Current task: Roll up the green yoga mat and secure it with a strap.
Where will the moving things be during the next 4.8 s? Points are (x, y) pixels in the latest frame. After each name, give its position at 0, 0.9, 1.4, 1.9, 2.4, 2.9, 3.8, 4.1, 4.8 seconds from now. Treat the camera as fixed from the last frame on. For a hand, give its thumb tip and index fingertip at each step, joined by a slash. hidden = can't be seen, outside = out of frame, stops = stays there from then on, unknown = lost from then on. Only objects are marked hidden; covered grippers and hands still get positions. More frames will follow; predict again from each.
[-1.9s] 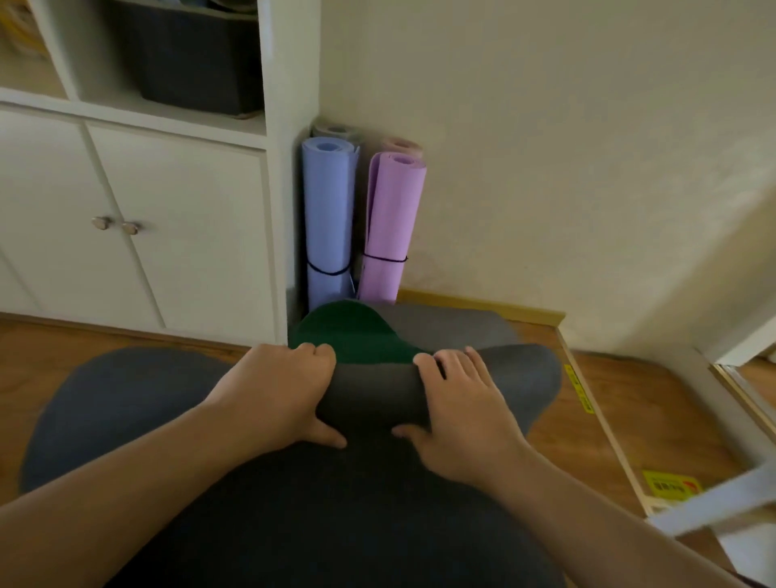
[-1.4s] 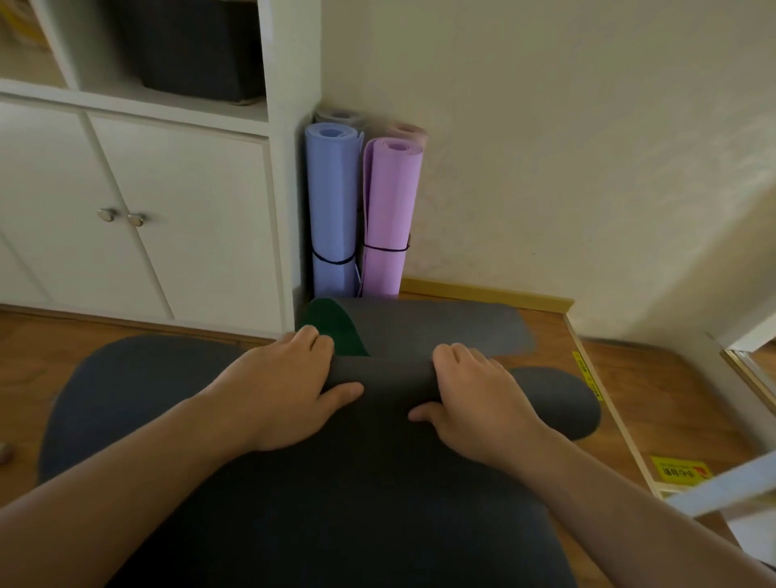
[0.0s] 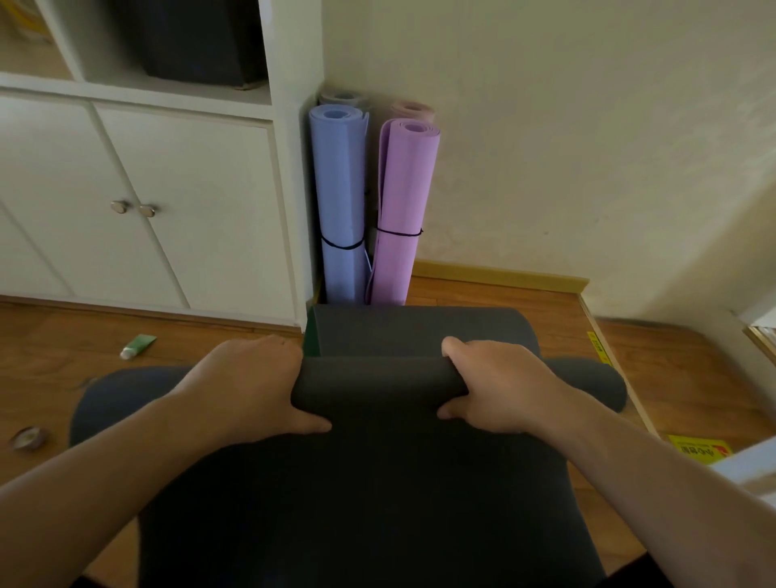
green and dark grey yoga mat: (376, 424) (383, 426) (385, 433) (388, 443) (385, 444) (391, 439) (394, 443) (394, 440) (400, 446)
left hand: (337, 424)/(307, 373) (331, 368)/(324, 373) (358, 416)/(323, 395) (344, 421)/(334, 398) (346, 406)/(330, 398) (360, 421)/(349, 395) (357, 403)/(353, 393) (354, 395)/(354, 373) (377, 431)/(361, 403)
right hand: (437, 412)/(449, 375) (427, 389)/(446, 355) (422, 405)/(455, 384) (441, 432)/(458, 402) (434, 413)/(445, 410) (446, 411)/(450, 376) (442, 411)/(453, 403) (443, 402)/(441, 386) (443, 430)/(453, 400)

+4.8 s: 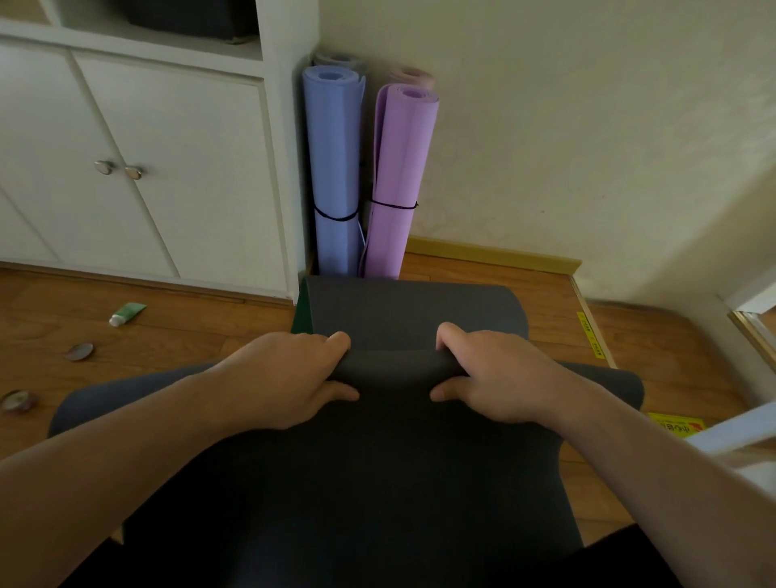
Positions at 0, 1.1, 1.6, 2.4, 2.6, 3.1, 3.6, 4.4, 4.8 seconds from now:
green and dark grey yoga mat: (386, 406) (386, 411) (386, 414) (387, 405) (386, 413) (386, 412) (384, 412) (386, 421) (387, 426)
left hand: (363, 391)/(349, 365) (360, 398)/(351, 384) (359, 398)/(351, 388) (361, 385)/(354, 359) (369, 428)/(356, 378) (365, 409)/(366, 368) (371, 425)/(371, 361) (369, 439)/(369, 389) (367, 445)/(368, 397)
right hand: (429, 392)/(439, 363) (424, 415)/(427, 387) (434, 407)/(438, 375) (428, 390)/(426, 360) (430, 416)/(428, 373) (420, 413)/(422, 374) (420, 405)/(419, 375) (424, 435)/(418, 397) (421, 441)/(414, 399)

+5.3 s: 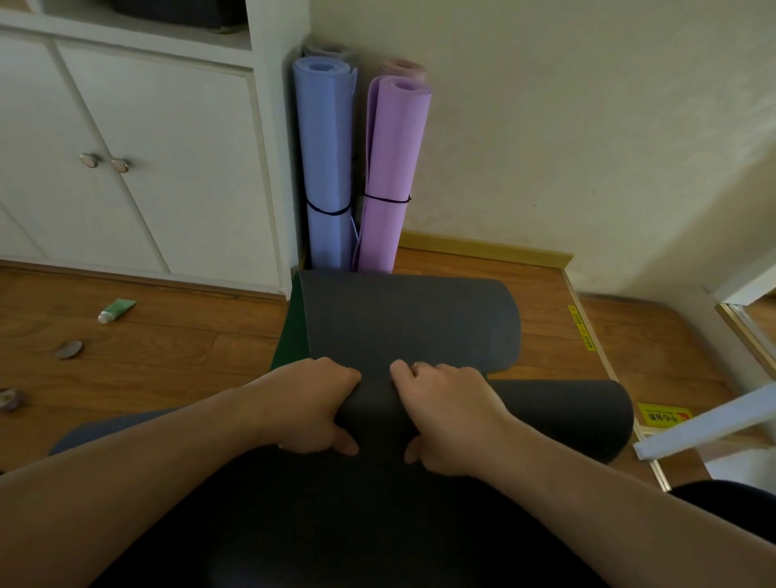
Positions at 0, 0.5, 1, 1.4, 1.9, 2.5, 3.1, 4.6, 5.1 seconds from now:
green and dark grey yoga mat: (376, 419) (382, 418) (382, 394) (377, 391) (376, 380) (379, 377) stops
left hand: (362, 444)/(366, 404) (367, 438)/(369, 384) (370, 399)/(382, 326) (369, 396)/(377, 339) (369, 391)/(376, 337) (371, 382)/(378, 334) (376, 389)/(383, 335) stops
right hand: (411, 450)/(395, 379) (413, 440)/(401, 376) (415, 387)/(411, 348) (408, 402)/(400, 332) (411, 406)/(400, 321) (409, 392)/(400, 317) (409, 397)/(401, 325) (408, 397)/(406, 319) (409, 407)/(406, 327)

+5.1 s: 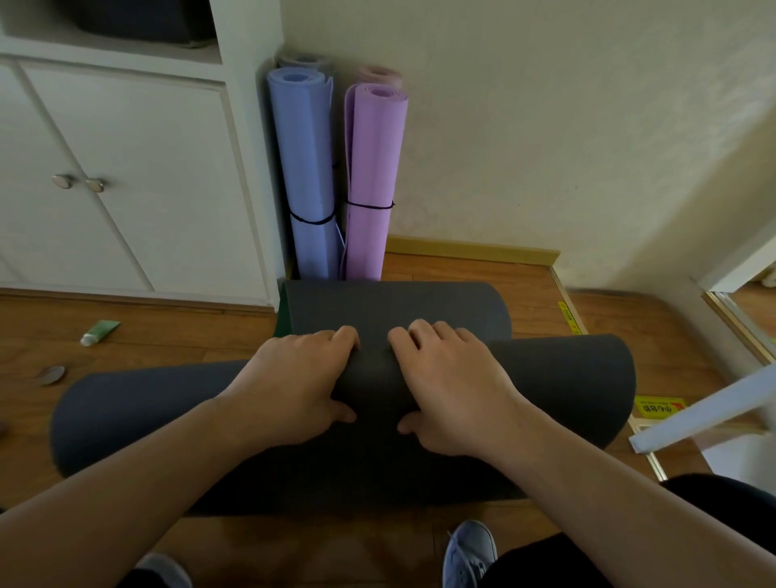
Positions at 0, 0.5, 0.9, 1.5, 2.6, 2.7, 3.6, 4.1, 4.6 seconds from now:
green and dark grey yoga mat: (370, 392) (370, 398) (365, 401) (369, 401) (370, 400) (367, 404) (366, 407) (363, 407) (374, 410)
left hand: (364, 407)/(366, 350) (363, 433)/(365, 348) (363, 425)/(363, 362) (365, 427)/(365, 354) (363, 421)/(367, 354) (361, 424)/(366, 362) (365, 449)/(372, 356) (366, 430)/(371, 368) (372, 440)/(376, 366)
right hand: (395, 419)/(389, 337) (389, 417)/(387, 353) (389, 426)/(384, 347) (394, 437)/(387, 340) (391, 440)/(386, 350) (389, 437)/(385, 356) (393, 426)/(385, 367) (393, 433)/(379, 362) (403, 455)/(387, 357)

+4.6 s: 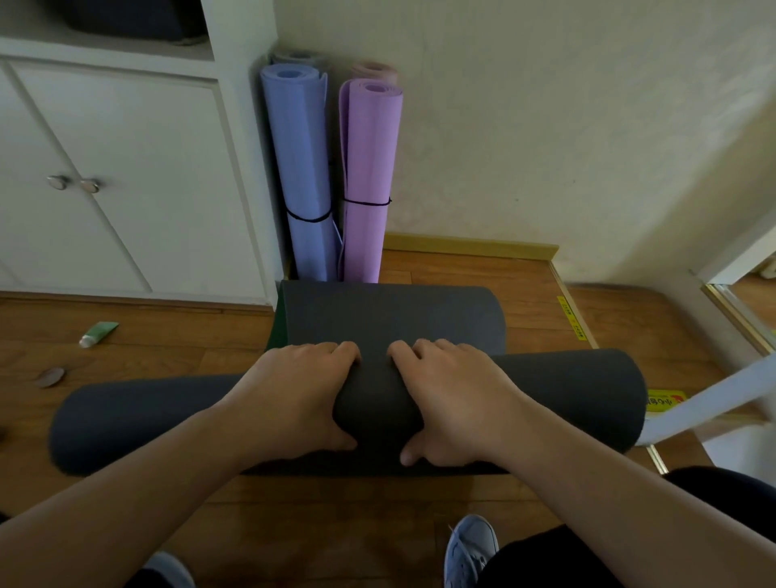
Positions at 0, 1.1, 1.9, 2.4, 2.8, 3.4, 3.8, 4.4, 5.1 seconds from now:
left hand: (370, 436)/(373, 362) (371, 440)/(378, 350) (367, 452)/(366, 374) (366, 444)/(367, 359) (364, 464)/(376, 362) (366, 457)/(377, 363) (363, 450)/(369, 368) (365, 451)/(374, 367) (355, 446)/(368, 366)
right hand: (401, 450)/(384, 353) (387, 443)/(385, 368) (393, 462)/(374, 360) (381, 446)/(373, 358) (385, 448)/(382, 375) (382, 443)/(376, 372) (386, 451)/(370, 358) (375, 450)/(362, 361) (374, 443)/(363, 358)

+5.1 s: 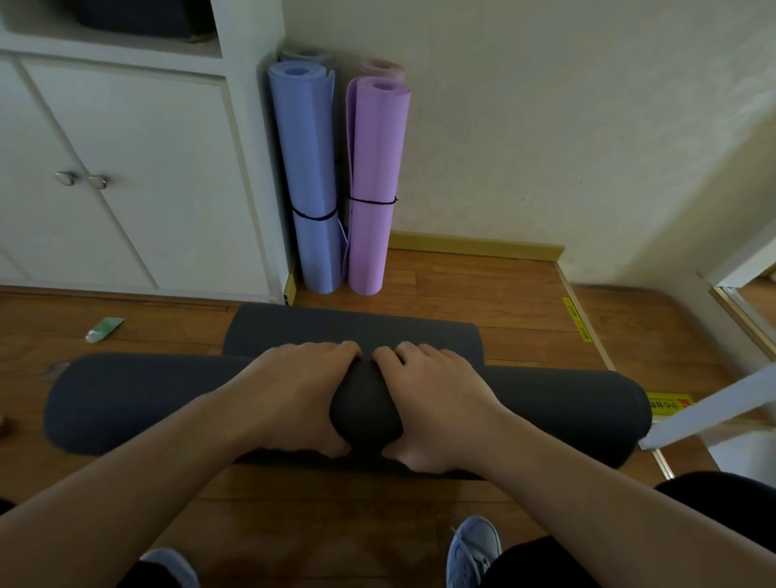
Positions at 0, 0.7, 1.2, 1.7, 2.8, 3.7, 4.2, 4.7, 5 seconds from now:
left hand: (361, 446)/(374, 366) (366, 458)/(375, 364) (367, 456)/(373, 372) (362, 446)/(368, 361) (356, 439)/(362, 356) (366, 458)/(376, 367) (350, 449)/(361, 368) (357, 457)/(365, 381) (362, 466)/(370, 378)
right hand: (379, 443)/(369, 357) (382, 442)/(375, 361) (387, 449)/(376, 366) (386, 445)/(370, 355) (390, 449)/(372, 339) (380, 450)/(377, 369) (392, 455)/(371, 342) (390, 459)/(373, 358) (384, 456)/(376, 371)

